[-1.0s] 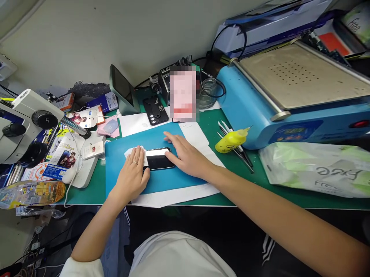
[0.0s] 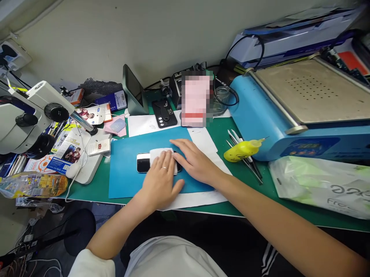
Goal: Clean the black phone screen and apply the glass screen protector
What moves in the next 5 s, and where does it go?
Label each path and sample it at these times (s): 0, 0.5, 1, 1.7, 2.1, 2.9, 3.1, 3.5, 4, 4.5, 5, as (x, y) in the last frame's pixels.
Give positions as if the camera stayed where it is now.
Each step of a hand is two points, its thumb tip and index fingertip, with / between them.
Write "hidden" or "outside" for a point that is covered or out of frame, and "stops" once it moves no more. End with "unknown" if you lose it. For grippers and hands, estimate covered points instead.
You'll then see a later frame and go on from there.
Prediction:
white cleaning wipe: (162, 160) (140, 160) (151, 162) (137, 166) (162, 164) (166, 159) (144, 158) (143, 160) (142, 159) (137, 166) (141, 162)
left hand: (184, 181)/(174, 156) (155, 178)/(150, 157) (174, 182)/(163, 159) (160, 187)/(148, 159) (192, 195)/(176, 162) (190, 180)/(176, 154) (167, 176)/(157, 154) (163, 177)/(153, 155) (163, 177)/(152, 156) (158, 182)/(146, 159) (162, 181)/(149, 158)
right hand: (174, 153)/(168, 142) (174, 153)/(168, 143) (176, 153)/(167, 144) (182, 153)/(167, 144) (183, 154)/(168, 145) (184, 154)/(169, 145) (183, 153)/(169, 144) (175, 153)/(168, 146) stops

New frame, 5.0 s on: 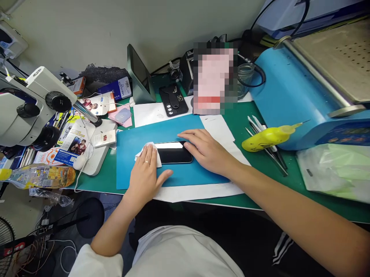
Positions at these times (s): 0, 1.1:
left hand: (171, 172)/(156, 148) (182, 168)/(167, 146)

